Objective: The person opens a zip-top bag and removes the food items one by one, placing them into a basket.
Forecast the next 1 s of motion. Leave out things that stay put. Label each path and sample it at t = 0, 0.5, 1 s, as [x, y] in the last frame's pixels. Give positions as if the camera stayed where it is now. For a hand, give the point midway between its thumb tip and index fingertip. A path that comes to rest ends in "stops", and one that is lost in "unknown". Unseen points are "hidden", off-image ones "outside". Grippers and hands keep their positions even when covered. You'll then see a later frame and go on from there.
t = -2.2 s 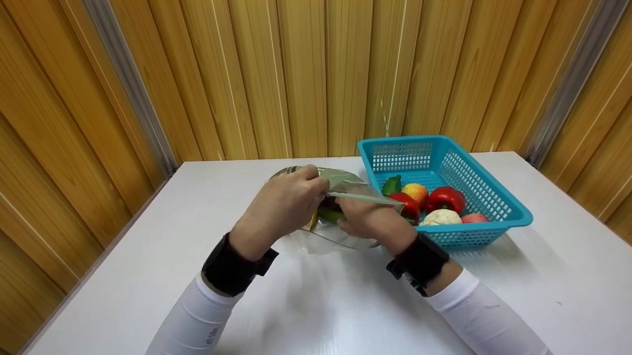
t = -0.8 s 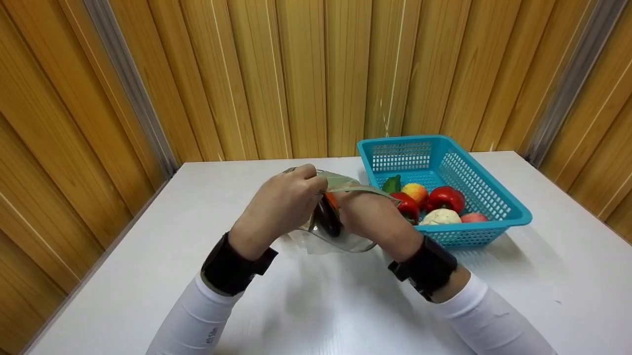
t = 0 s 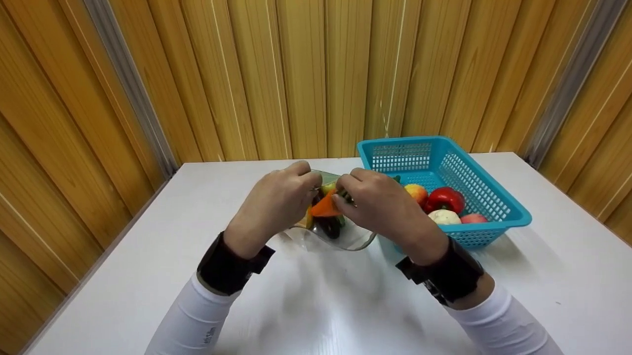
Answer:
right hand: [341, 199] [336, 205] [355, 202]

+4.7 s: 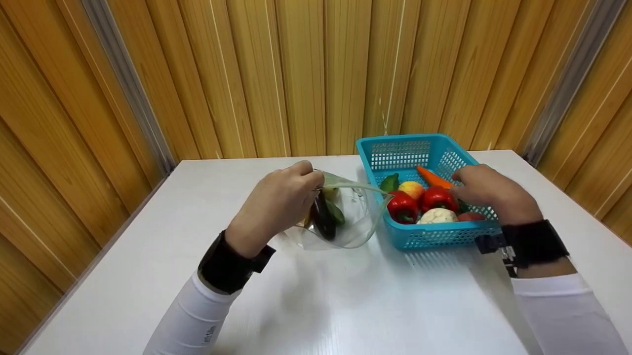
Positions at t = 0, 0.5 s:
right hand: [457, 189] [425, 180]

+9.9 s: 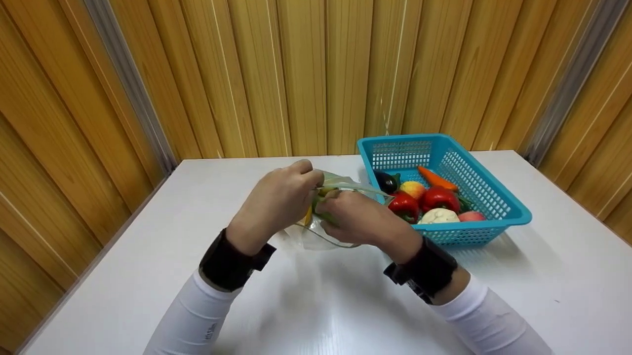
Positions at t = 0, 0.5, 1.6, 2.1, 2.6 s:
right hand: [326, 226] [303, 214] unknown

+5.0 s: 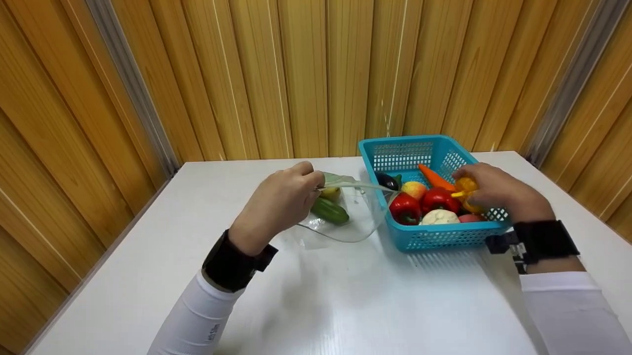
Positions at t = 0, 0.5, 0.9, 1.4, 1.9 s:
right hand: [466, 193] [461, 185] [469, 181] [462, 177] unknown

